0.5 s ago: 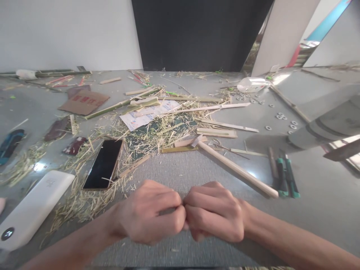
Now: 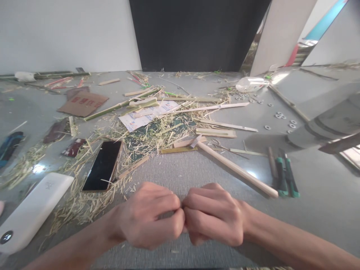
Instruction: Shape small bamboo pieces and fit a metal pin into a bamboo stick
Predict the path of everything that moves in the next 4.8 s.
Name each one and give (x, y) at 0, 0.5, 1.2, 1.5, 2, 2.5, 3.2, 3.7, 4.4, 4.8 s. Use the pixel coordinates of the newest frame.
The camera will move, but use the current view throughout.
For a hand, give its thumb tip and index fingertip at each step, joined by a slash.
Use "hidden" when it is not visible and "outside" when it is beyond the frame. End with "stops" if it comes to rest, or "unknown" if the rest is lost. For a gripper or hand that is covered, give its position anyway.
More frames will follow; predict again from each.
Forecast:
short flat bamboo piece: hidden hidden hidden hidden (188, 207) (158, 176) (145, 166) (149, 172) (160, 172) (163, 174)
wood-handled carving knife: (133, 167) (133, 167) (133, 167) (133, 167) (133, 167) hidden hidden (177, 150) (180, 172) (179, 173)
left hand: (172, 208)/(171, 226) (174, 208)/(173, 225) (181, 215)/(178, 225) (181, 208)/(176, 221) (191, 226)/(182, 221) (153, 162)/(156, 167) (132, 141)/(134, 146) (141, 150)/(140, 156) (154, 156)/(151, 161) (157, 159)/(157, 162)
right hand: (191, 231)/(196, 227) (193, 231)/(197, 226) (193, 215)/(189, 223) (192, 216)/(194, 222) (191, 217)/(198, 221) (179, 185)/(187, 181) (139, 167)/(138, 164) (188, 154)/(185, 155) (193, 180)/(190, 182) (193, 184)/(189, 181)

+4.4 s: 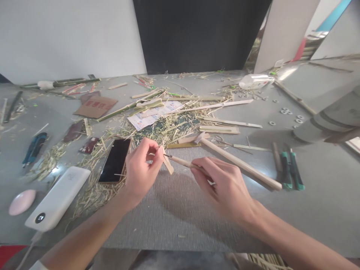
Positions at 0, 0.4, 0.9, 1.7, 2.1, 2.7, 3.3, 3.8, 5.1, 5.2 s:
short flat bamboo piece: (167, 163) (168, 165) (170, 167) (167, 167) (171, 164) (173, 155) (185, 144) (180, 144) (180, 154) (183, 152)
wood-handled carving knife: (184, 163) (187, 163) (187, 166) (181, 175) (189, 174) (175, 178) (178, 158) (171, 156) (167, 169) (170, 169)
wood-handled hammer: (235, 160) (235, 160) (235, 160) (235, 160) (235, 160) (235, 160) (229, 154) (240, 126) (208, 181) (213, 170)
left hand: (161, 149)/(159, 153) (164, 151)/(163, 154) (167, 157)/(171, 161) (164, 161)/(167, 147) (173, 171)/(177, 165) (177, 180)/(171, 193) (170, 160)/(169, 167) (167, 157)/(164, 168) (166, 166)/(163, 174) (167, 165)/(164, 173)
right hand: (196, 170)/(194, 172) (197, 172)/(193, 171) (198, 175)/(198, 179) (194, 182)/(193, 184) (200, 172)/(198, 175) (161, 204)/(164, 196) (235, 160)/(242, 167) (260, 167)/(272, 183) (250, 217)/(230, 184) (253, 214)/(237, 183)

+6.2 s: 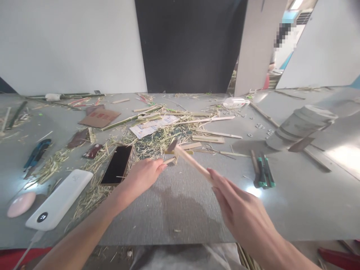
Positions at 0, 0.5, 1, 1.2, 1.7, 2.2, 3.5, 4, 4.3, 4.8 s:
short flat bamboo piece: (176, 157) (176, 154) (171, 148) (170, 145) (170, 145) (171, 144) (182, 148) (182, 158) (185, 160) (182, 166)
wood-handled carving knife: (169, 161) (168, 161) (166, 165) (167, 165) (150, 157) hidden hidden hidden (148, 153) (148, 153)
wood-handled hammer: (196, 164) (198, 160) (198, 160) (205, 153) (218, 142) (222, 145) stops
thin bamboo sliver: hidden hidden (200, 164) (200, 164) (200, 164) (200, 164) (195, 160) (200, 156) stops
left hand: (163, 165)/(159, 172) (163, 165)/(158, 172) (161, 168)/(156, 176) (162, 169)/(157, 175) (150, 157)/(145, 158) (164, 149)/(162, 151) (169, 153)/(171, 153) (171, 157)/(174, 156) (174, 160)/(175, 161) (182, 168)/(182, 168)
right hand: (219, 188)/(209, 171) (217, 187)/(207, 171) (218, 185)/(209, 168) (225, 174)/(217, 160) (230, 152)/(225, 147) (208, 157)/(205, 153) (199, 156)/(198, 154) (199, 157)/(198, 157) (198, 161)/(199, 160) (189, 160)/(188, 156)

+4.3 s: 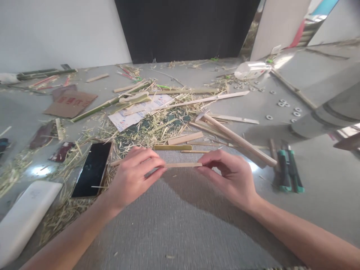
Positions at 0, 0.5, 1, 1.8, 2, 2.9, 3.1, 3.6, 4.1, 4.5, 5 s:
short flat bamboo piece: (180, 165) (172, 184) (158, 171) (161, 185) (166, 185) (172, 176) (171, 176) (169, 175) (168, 173) (168, 173) (171, 169)
wood-handled carving knife: (116, 163) (116, 163) (116, 163) (131, 147) (162, 143) (189, 161) (188, 163) stops
left hand: (163, 166)/(165, 168) (173, 187)/(174, 186) (160, 174)/(162, 182) (157, 186)/(165, 189) (161, 185)/(171, 188) (169, 175)/(172, 179) (169, 174)/(172, 177) (167, 175)/(172, 174) (167, 173)/(174, 172) (167, 172)/(173, 174) (170, 171)/(171, 171)
right hand: (199, 167)/(200, 166) (183, 182)/(181, 175) (197, 146)/(198, 149) (151, 140)/(151, 142) (180, 128)/(179, 133) (195, 169)/(189, 168) (194, 169)/(189, 170) (192, 171)/(190, 173) (192, 171)/(192, 175) (192, 171)/(189, 173) (191, 169)/(192, 172)

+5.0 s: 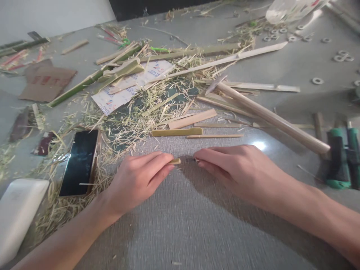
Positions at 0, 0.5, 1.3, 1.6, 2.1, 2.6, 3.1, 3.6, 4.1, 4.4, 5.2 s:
short flat bamboo piece: (174, 162) (175, 162) (176, 162) (176, 162) (175, 162) (174, 163) (174, 168) (175, 168) (176, 169) (177, 171) (176, 176)
wood-handled carving knife: (196, 160) (194, 156) (193, 156) (194, 157) (196, 156) (199, 159) (198, 159) (198, 160) (198, 162) (199, 165) (200, 173)
left hand: (172, 166)/(174, 164) (171, 166)/(173, 165) (173, 165)/(173, 167) (172, 165)/(172, 168) (171, 165)/(170, 170) (170, 166)/(172, 169) (170, 167)/(171, 177) (169, 168)/(171, 177) (173, 169)/(170, 178) (175, 172)/(168, 182) (173, 177)/(168, 186)
right hand: (201, 162)/(202, 165) (202, 165)/(208, 172) (201, 166)/(204, 173) (200, 166)/(204, 173) (203, 167)/(203, 172) (196, 170)/(208, 183) (196, 166)/(206, 182) (197, 169)/(205, 184) (198, 172)/(214, 185) (201, 176)/(215, 186) (207, 183)/(217, 190)

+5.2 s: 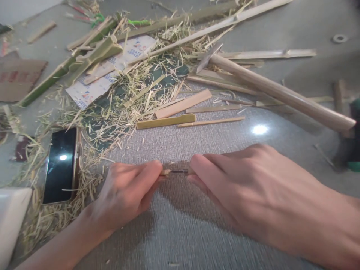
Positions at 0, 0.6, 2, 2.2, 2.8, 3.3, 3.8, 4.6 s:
short flat bamboo piece: (165, 173) (165, 174) (158, 183) (159, 183) (161, 181) (164, 177) (161, 174) (164, 175)
wood-handled carving knife: (186, 172) (186, 174) (191, 181) (191, 180) (190, 179) (190, 173) stops
left hand: (160, 175)/(156, 185) (162, 176)/(158, 187) (158, 190)/(160, 185) (158, 189)/(159, 186) (163, 187)/(161, 186) (161, 178)/(164, 177) (158, 176)/(159, 176) (158, 175)/(160, 176)
right hand: (201, 180)/(213, 187) (215, 183)/(214, 189) (198, 185)/(222, 197) (198, 181)/(220, 194) (196, 180)/(217, 191) (197, 178)/(217, 187) (197, 177)/(218, 187) (198, 175)/(219, 185)

